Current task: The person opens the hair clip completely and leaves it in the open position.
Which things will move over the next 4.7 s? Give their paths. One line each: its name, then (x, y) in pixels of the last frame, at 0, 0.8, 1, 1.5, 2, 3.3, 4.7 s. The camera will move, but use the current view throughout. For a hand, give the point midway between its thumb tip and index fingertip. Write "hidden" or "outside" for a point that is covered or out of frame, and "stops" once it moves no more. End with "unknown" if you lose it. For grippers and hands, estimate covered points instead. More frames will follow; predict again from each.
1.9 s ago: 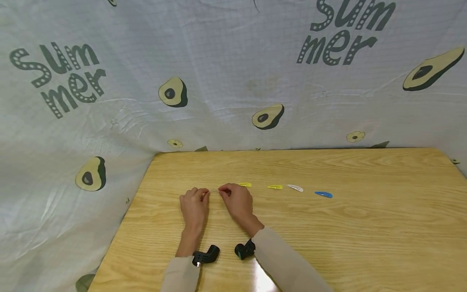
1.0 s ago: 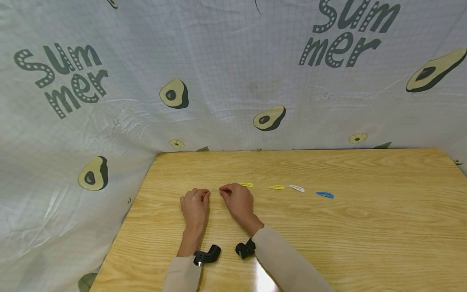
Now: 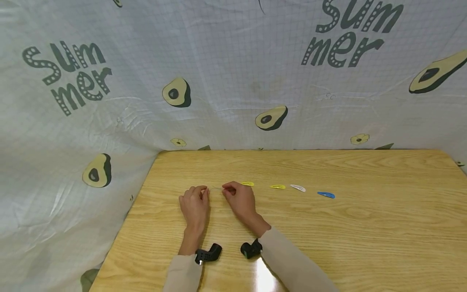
yellow hair clip: (247, 183) (247, 183) (247, 183) (248, 186) (246, 186) (253, 198) (279, 229)
left hand: (205, 189) (234, 188) (238, 187) (239, 184) (238, 185) (244, 198) (269, 229)
right hand: (220, 188) (242, 183) (245, 184) (247, 184) (246, 187) (253, 197) (279, 230)

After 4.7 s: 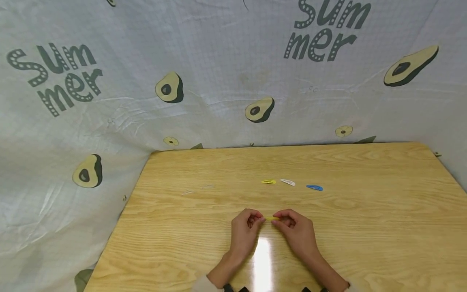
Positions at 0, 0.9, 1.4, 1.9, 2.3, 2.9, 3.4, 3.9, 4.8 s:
yellow hair clip: (270, 218) (269, 218) (270, 218) (270, 218) (271, 218) (270, 217) (262, 208) (253, 200) (240, 189)
left hand: (261, 219) (261, 218) (261, 219) (262, 219) (262, 220) (262, 219) (254, 209) (245, 201) (231, 190)
right hand: (270, 219) (271, 219) (271, 219) (272, 218) (273, 218) (271, 217) (264, 209) (255, 202) (241, 191)

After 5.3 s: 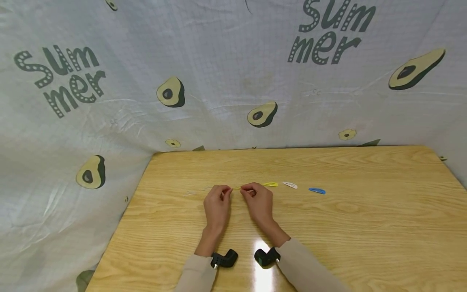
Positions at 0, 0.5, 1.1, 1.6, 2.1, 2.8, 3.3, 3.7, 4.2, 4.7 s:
yellow hair clip: (236, 189) (230, 188) stops
left hand: (228, 190) (222, 189) (219, 189) (218, 188) (217, 188) (221, 187) (234, 189) (246, 188) (257, 186) (263, 186)
right hand: (238, 189) (232, 187) (229, 186) (229, 186) (229, 186) (235, 187) (256, 186) (269, 184) stops

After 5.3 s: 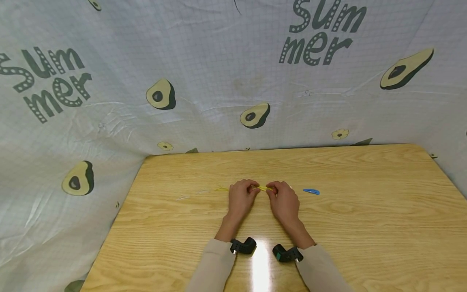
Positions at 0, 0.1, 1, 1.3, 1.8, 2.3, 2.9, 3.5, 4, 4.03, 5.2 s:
yellow hair clip: (264, 187) (264, 188) (263, 191) (262, 191) (262, 190) (261, 191) (260, 197) (263, 207) (265, 217) (265, 218) (266, 236)
left hand: (257, 187) (257, 187) (257, 190) (256, 189) (255, 189) (254, 189) (253, 197) (254, 208) (257, 218) (257, 219) (256, 237)
right hand: (264, 189) (264, 189) (264, 192) (263, 191) (262, 190) (262, 191) (260, 198) (262, 208) (265, 218) (265, 219) (267, 236)

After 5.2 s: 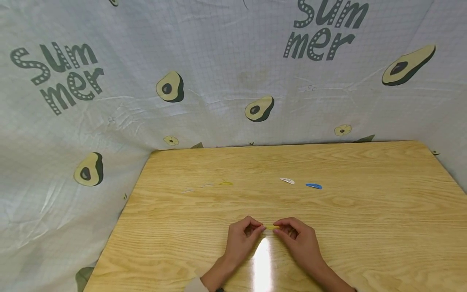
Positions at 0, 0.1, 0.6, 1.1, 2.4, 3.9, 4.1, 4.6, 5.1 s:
yellow hair clip: (270, 227) (270, 227) (270, 226) (270, 224) (270, 225) (268, 219) (266, 215) (261, 206) (256, 195)
left hand: (260, 228) (260, 228) (261, 228) (260, 227) (260, 229) (259, 221) (257, 217) (251, 208) (247, 197)
right hand: (271, 228) (271, 227) (272, 227) (271, 224) (272, 225) (269, 220) (267, 217) (262, 207) (257, 197)

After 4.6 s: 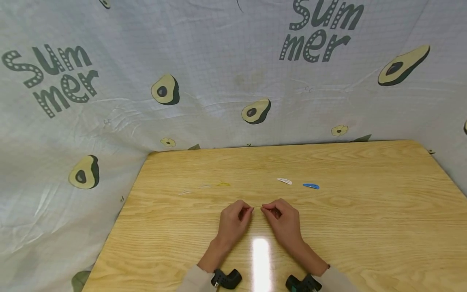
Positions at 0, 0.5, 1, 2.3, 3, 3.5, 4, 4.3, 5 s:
yellow hair clip: (258, 208) (253, 197) (251, 189) (247, 179) stops
left hand: (248, 209) (244, 199) (243, 191) (239, 181) stops
right hand: (258, 209) (253, 198) (252, 190) (249, 179) stops

